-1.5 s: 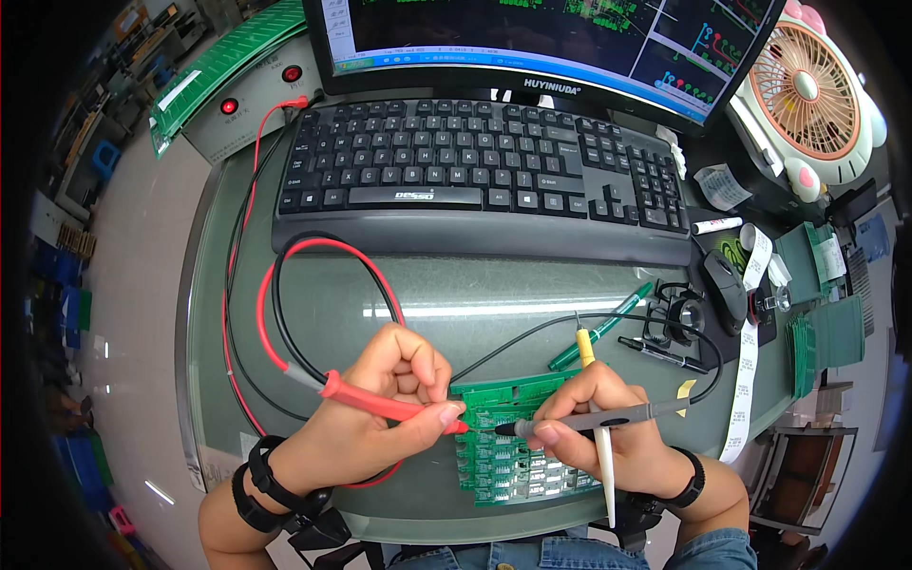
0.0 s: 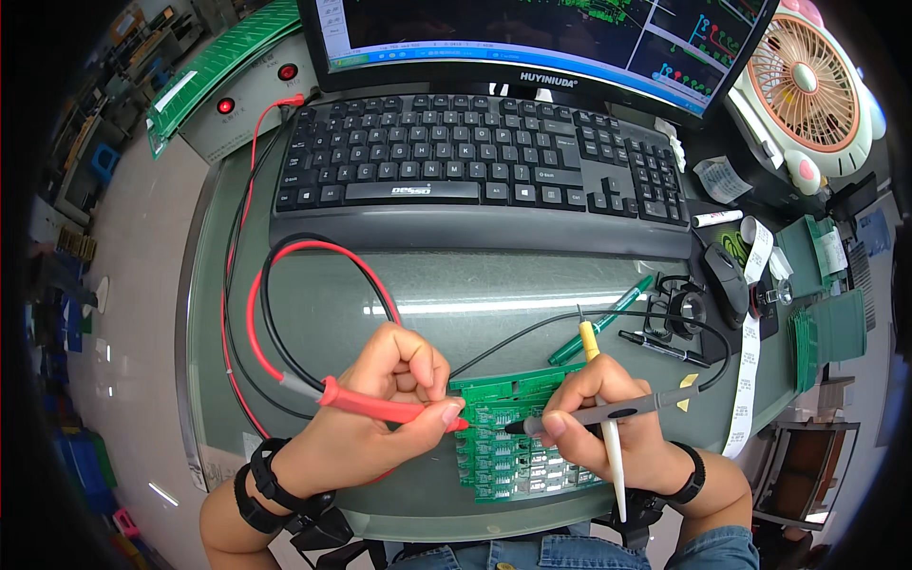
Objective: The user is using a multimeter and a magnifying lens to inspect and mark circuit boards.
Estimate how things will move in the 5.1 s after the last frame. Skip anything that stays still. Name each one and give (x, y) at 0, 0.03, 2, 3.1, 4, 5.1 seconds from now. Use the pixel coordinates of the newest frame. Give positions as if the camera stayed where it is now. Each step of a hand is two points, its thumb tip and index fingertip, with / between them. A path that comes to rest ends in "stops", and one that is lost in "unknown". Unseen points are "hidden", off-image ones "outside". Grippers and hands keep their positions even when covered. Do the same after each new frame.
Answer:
red multimeter probe: (385, 410) (385, 411) (348, 395) (393, 440) (309, 356) (395, 506)
gray multimeter probe: (591, 415) (592, 415) (332, 328) (391, 383) (311, 320) (415, 453)
white craft knife with yellow collar: (607, 418) (607, 418) (634, 373) (594, 416) (824, 353) (765, 402)
green circuit board panel: (527, 436) (527, 436) (527, 436) (531, 423) (823, 384) (802, 349)
left hand: (448, 412)/(423, 378) (448, 412)/(423, 378) (420, 389)/(417, 359) (429, 394)/(475, 416) (316, 274)/(330, 324) (718, 461)/(730, 426)
right hand: (538, 424)/(561, 413) (537, 425)/(562, 413) (567, 370)/(564, 377) (566, 454)/(576, 410) (811, 342)/(827, 325) (755, 392)/(752, 374)

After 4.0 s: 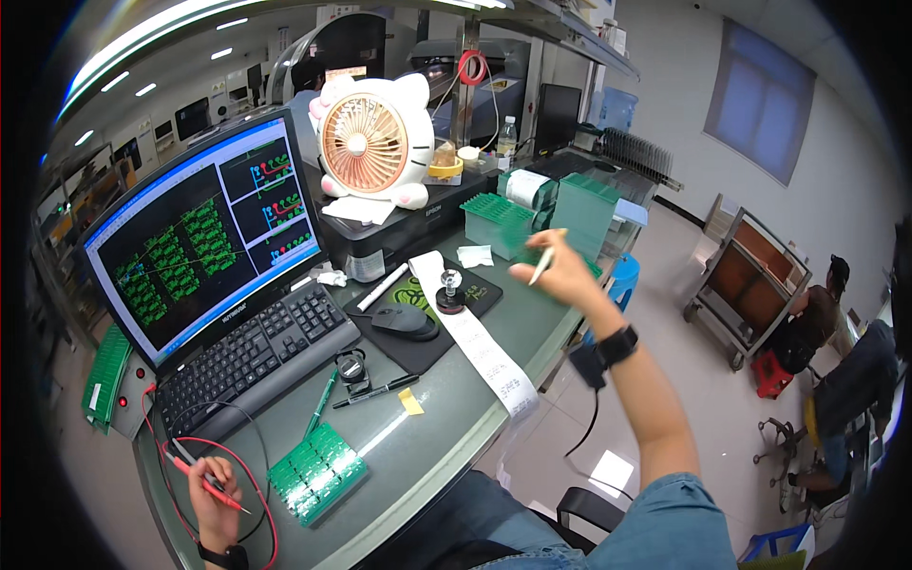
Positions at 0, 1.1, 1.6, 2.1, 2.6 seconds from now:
red multimeter probe: (205, 484) (233, 508) (233, 508) hidden hidden
gray multimeter probe: (200, 470) (229, 483) (229, 483) hidden hidden
white craft knife with yellow collar: (544, 261) (533, 340) (530, 348) (547, 327) (533, 323)
green circuit board panel: (581, 271) (561, 270) stops
left hand: (198, 457)/(216, 479) (502, 415)/(496, 387) (509, 417)/(499, 385) (490, 394)/(483, 342) (553, 409)/(561, 353)
right hand: (511, 274)/(533, 244) (508, 347)/(497, 340) (506, 359)/(502, 353) (514, 324)/(518, 320) (505, 317)/(511, 316)

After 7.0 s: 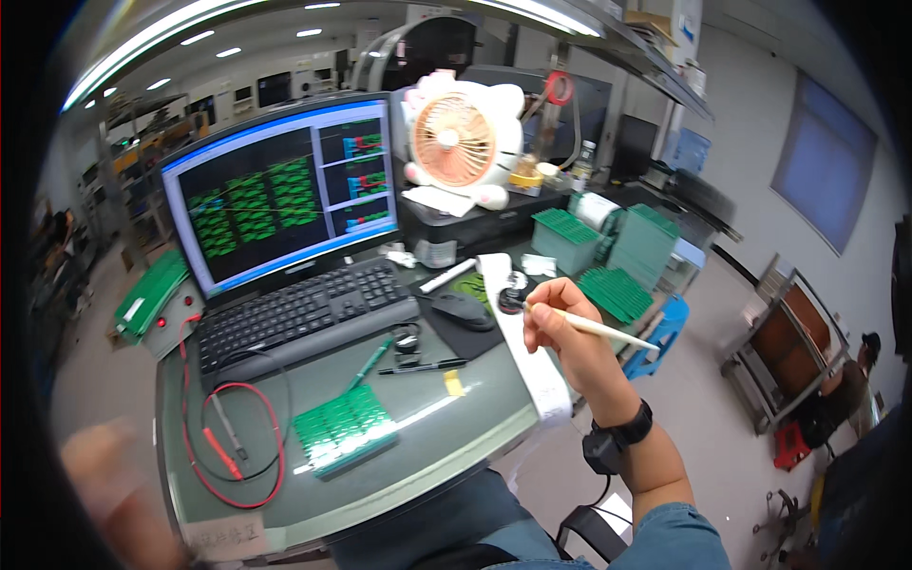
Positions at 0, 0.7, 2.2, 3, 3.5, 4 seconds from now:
red multimeter probe: (221, 452) (221, 452) (221, 452) (199, 439) (165, 447) (178, 371)
gray multimeter probe: (228, 427) (228, 427) (228, 427) (216, 430) (160, 414) (166, 353)
white craft knife with yellow collar: (591, 326) (424, 291) (442, 286) (343, 356) (332, 370) (384, 390)
right hand: (544, 306)/(539, 301) (406, 276)/(409, 275) (430, 273)/(435, 275) (316, 345)/(317, 341) (311, 361)/(309, 351) (359, 401)/(351, 380)

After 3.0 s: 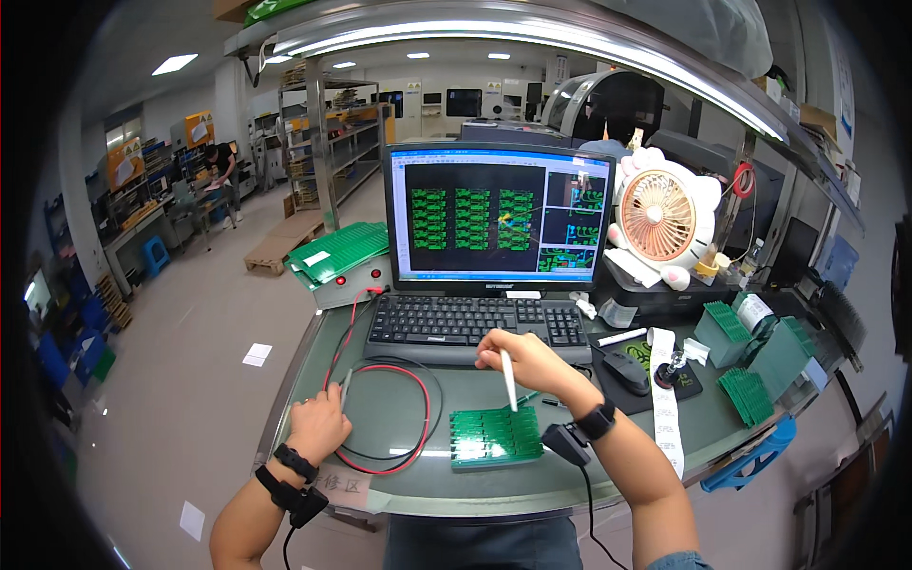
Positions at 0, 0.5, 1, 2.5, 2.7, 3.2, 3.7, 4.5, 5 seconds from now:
red multimeter probe: (323, 395) (295, 392) (358, 338) (376, 369) (383, 367) (404, 379) (418, 459) (426, 469) (425, 469)
gray multimeter probe: (343, 393) (301, 362) (346, 316) (367, 350) (370, 346) (401, 362) (435, 442) (446, 446) (446, 446)
white craft knife with yellow collar: (507, 375) (484, 382) (534, 416) (540, 415) (544, 413) (546, 417) (539, 433) stops
left hand: (340, 419)/(330, 393) (307, 379)/(313, 376) (357, 332)/(356, 328) (371, 347)/(389, 360) (374, 349)/(394, 361) (403, 374)/(441, 410) (440, 462)/(465, 477) (444, 467)/(469, 475) unknown
right hand: (486, 357)/(486, 353) (467, 367)/(468, 357) (507, 418)/(506, 397) (512, 422)/(516, 402) (511, 417)/(515, 394) (503, 419)/(500, 415) (492, 445)/(493, 439) stops

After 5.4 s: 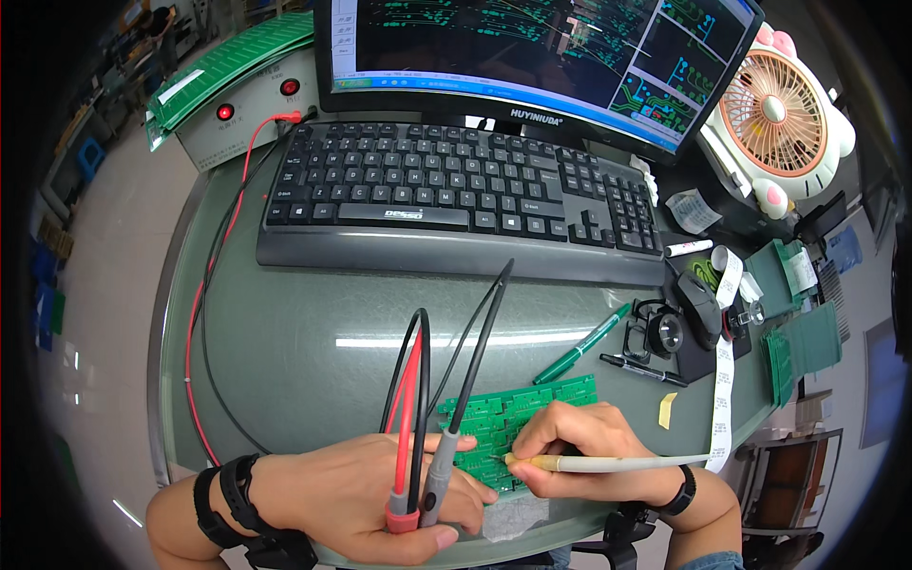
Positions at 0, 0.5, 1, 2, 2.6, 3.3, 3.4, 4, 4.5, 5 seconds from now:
red multimeter probe: (402, 519) (396, 513) (391, 507) (387, 433) (372, 446) (372, 415) stops
gray multimeter probe: (437, 480) (429, 478) (421, 476) (426, 383) (399, 425) (393, 360) (392, 361) (397, 363) stops
white craft knife with yellow collar: (604, 463) (604, 462) (605, 479) (620, 431) (711, 447) (590, 468) (590, 468) (596, 462) (589, 464) (598, 465)
green marker pen: (584, 343) (584, 343) (584, 343) (532, 406) (673, 414) (592, 443) (592, 443) (593, 435) (589, 440) (595, 434)
green marker cap: (553, 370) (553, 370) (553, 370) (483, 426) (485, 454) (469, 406) (469, 407) stops
right hand: (513, 472)/(533, 456) (515, 467)/(536, 454) (546, 468)/(534, 444) (575, 416)/(572, 398) (672, 439)/(669, 409) (520, 456)/(546, 447) (519, 456)/(546, 448) (525, 455)/(549, 443) (518, 457)/(545, 446) (525, 453)/(552, 444)

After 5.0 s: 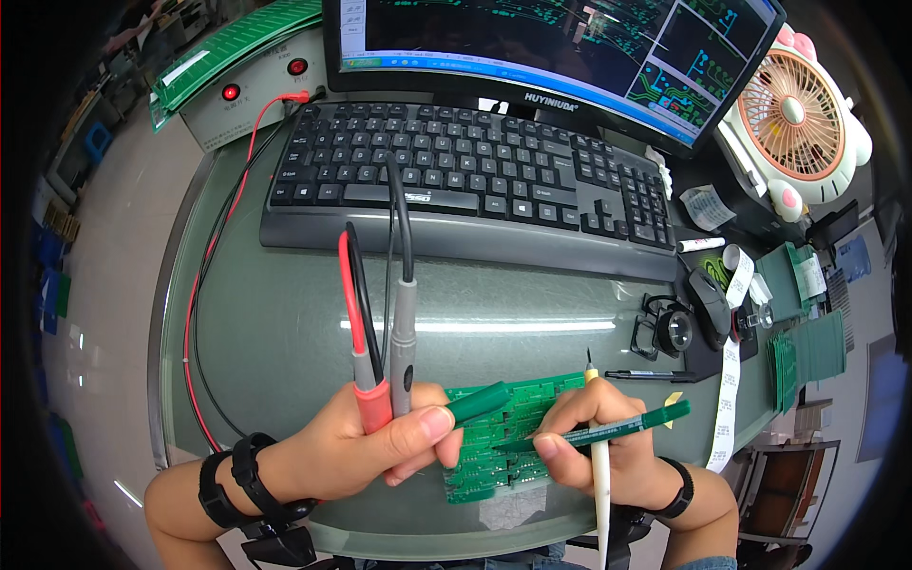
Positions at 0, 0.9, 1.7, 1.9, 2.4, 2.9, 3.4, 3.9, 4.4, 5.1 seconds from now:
red multimeter probe: (375, 408) (378, 411) (319, 277) (375, 262) (230, 282) (243, 274) (213, 269) (445, 460) (438, 408) (445, 407)
gray multimeter probe: (403, 353) (410, 365) (324, 240) (373, 205) (225, 247) (225, 244) (192, 236) (482, 421) (624, 398) (600, 410)
white craft knife with yellow collar: (600, 463) (678, 430) (617, 309) (554, 425) (496, 442) (445, 466) (573, 470) (625, 433) (681, 416) (614, 448)
green circuit board panel: (516, 436) (516, 436) (516, 436) (516, 436) (475, 429) (457, 455) (457, 453) (454, 460) stops
green marker pen: (598, 432) (609, 386) (577, 251) (589, 299) stops
green marker cap: (476, 403) (476, 410) (533, 241) (540, 292) stops
left hand: (441, 410)/(453, 449) (451, 421)/(443, 467) (352, 233)/(410, 266) (403, 221)/(429, 240) (233, 226)/(298, 249) (252, 224)/(286, 250) (198, 206)/(253, 235) (521, 479)/(478, 480) (505, 436)/(491, 416) (499, 435)/(485, 404)
right hand: (526, 447)/(554, 439) (619, 383)/(609, 382) (582, 299)/(625, 275) (523, 463)/(516, 364) (475, 474)/(454, 384) (437, 490)/(378, 415) (529, 509)/(529, 463) (542, 403)/(516, 400) (591, 402)/(606, 386) (541, 438)/(566, 422)

